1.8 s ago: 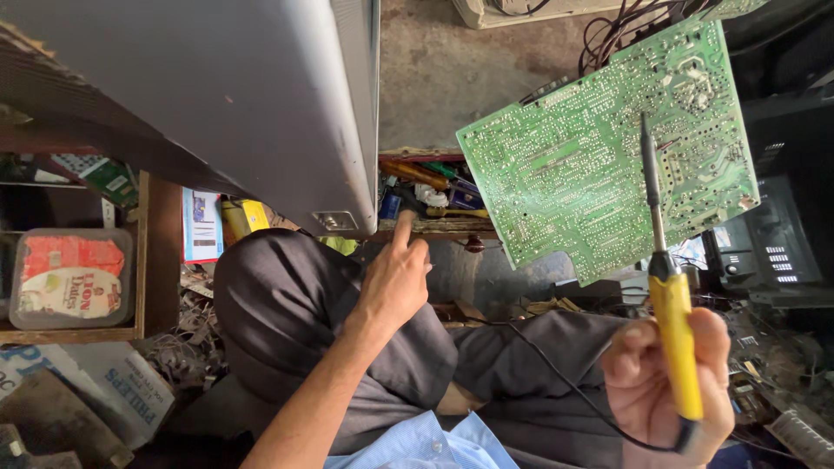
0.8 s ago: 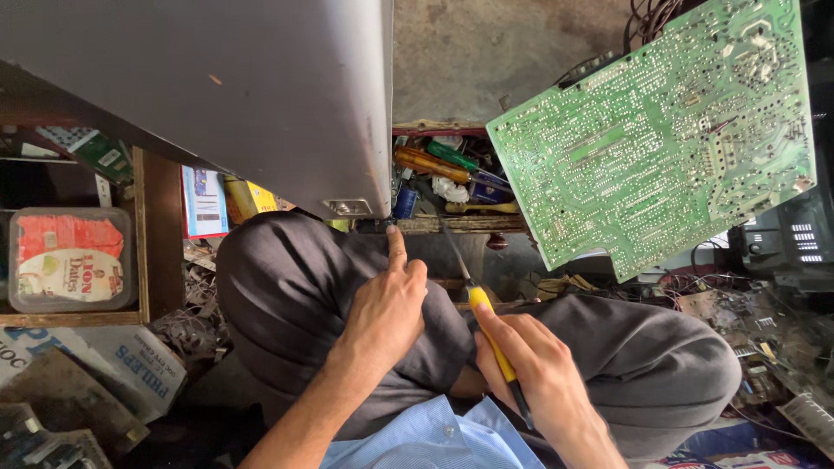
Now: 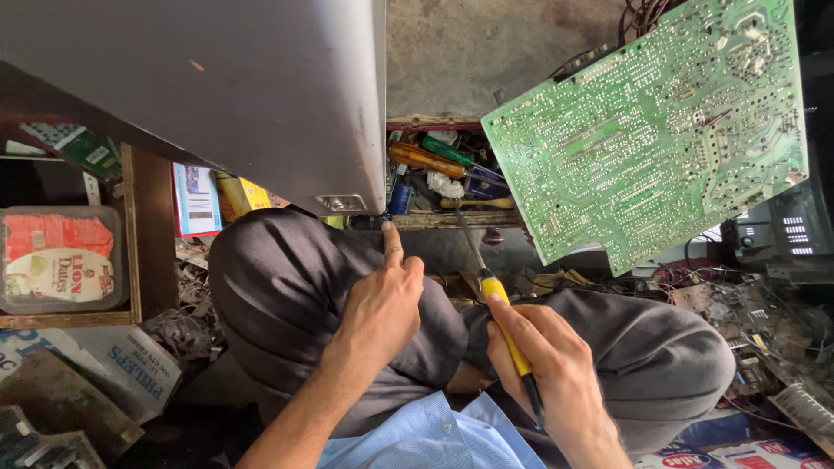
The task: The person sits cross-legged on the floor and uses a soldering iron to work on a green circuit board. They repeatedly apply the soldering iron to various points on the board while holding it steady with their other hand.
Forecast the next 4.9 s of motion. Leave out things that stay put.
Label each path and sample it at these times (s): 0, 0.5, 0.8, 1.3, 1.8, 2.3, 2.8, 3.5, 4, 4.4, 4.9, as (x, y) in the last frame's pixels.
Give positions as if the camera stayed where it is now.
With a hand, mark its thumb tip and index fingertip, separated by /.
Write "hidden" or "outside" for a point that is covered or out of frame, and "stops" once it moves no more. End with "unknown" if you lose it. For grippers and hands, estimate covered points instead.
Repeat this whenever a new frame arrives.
yellow-handled soldering iron: (491, 287) (493, 290) (495, 293) (511, 279) (503, 287) (500, 299) (481, 292) (496, 310) (693, 310) (732, 279) (792, 234)
thin solder wire: hidden hidden hidden hidden hidden hidden hidden hidden (448, 259) (542, 193) hidden
left hand: (398, 288)/(399, 278) (402, 287)/(401, 276) (399, 287)/(400, 275) (400, 289)/(400, 276) (402, 290)/(402, 276) (401, 289)/(400, 276) (401, 286)/(400, 273) (400, 288)/(400, 277) (443, 264)/(433, 258) (526, 201)/(517, 197) (595, 108)/(586, 100)
right hand: (494, 334)/(495, 295) (495, 335)/(496, 295) (495, 338)/(498, 301) (534, 306)/(530, 287) (511, 325)/(525, 303) (498, 347)/(504, 318) (500, 348)/(481, 312) (532, 385)/(512, 338) (723, 348)/(700, 325) (788, 340)/(777, 308) (787, 317)/(816, 294)

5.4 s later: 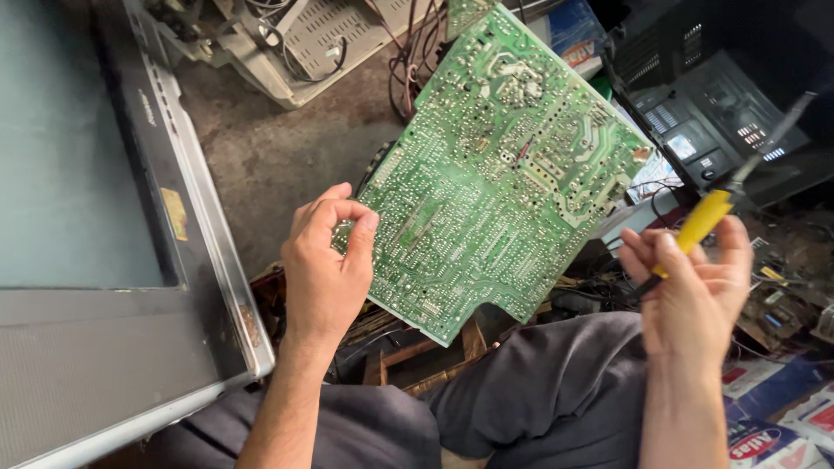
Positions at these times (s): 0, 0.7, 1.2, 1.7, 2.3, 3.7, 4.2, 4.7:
yellow-handled soldering iron: (721, 198) (694, 118) (643, 233) (586, 267) (570, 269) (550, 270) stops
large green circuit board: (490, 176) (504, 169) (518, 176) (517, 178) (520, 187) stops
left hand: (369, 217)/(360, 214) (407, 242)/(397, 240) (401, 248)/(390, 246) (406, 259)/(396, 255) (419, 251)/(412, 246) (426, 245)/(412, 246) stops
right hand: (669, 238)/(708, 207) (653, 160)/(668, 137) (612, 270)/(642, 245) (603, 287)/(620, 260) (583, 280)/(600, 270) (564, 283)/(584, 268) stops

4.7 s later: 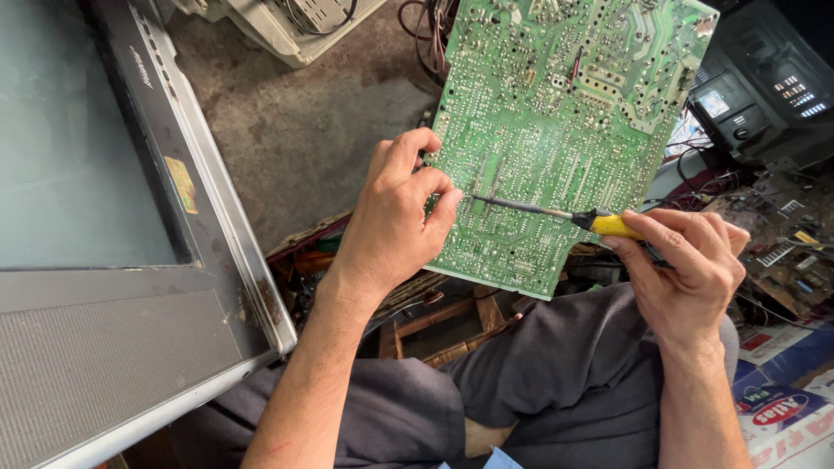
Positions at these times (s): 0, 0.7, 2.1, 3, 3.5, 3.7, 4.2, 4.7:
yellow-handled soldering iron: (592, 223) (600, 226) (617, 221) (608, 222) (596, 227) stops
thin solder wire: (467, 197) hidden (428, 164) (461, 201) stops
left hand: (458, 196)/(444, 197) (456, 199)/(443, 197) (416, 169)/(407, 169) (447, 203)/(435, 201) (448, 204)/(439, 202) stops
right hand: (607, 238)/(633, 220) (614, 243)/(642, 219) (630, 237)/(660, 220) (622, 240)/(650, 221) (610, 242)/(638, 222) stops

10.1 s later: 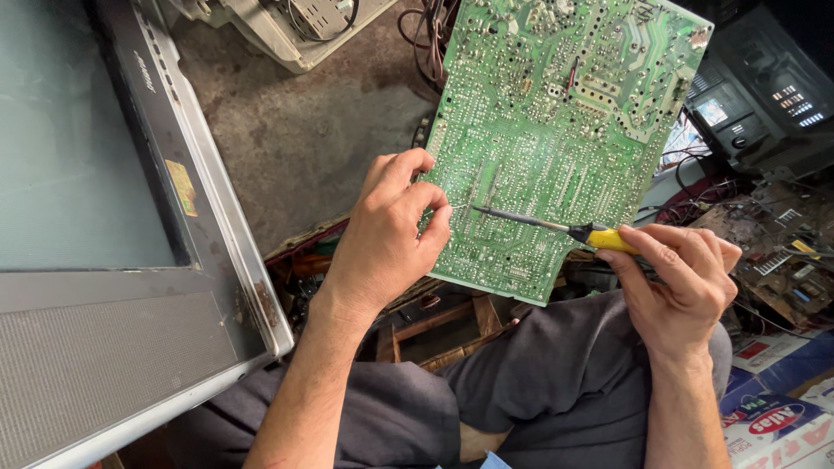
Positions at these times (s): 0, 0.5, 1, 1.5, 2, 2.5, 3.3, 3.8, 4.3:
yellow-handled soldering iron: (588, 234) (584, 235) (584, 235) (584, 235) (594, 238) (587, 236) (609, 235) (648, 235) (575, 302)
right hand: (602, 250)/(628, 231) (598, 250)/(625, 230) (597, 251)/(623, 231) (599, 251)/(625, 231) (607, 253)/(635, 235) (601, 252)/(628, 232) (620, 253)/(650, 232) (673, 262)/(697, 246) (594, 345)/(615, 315)

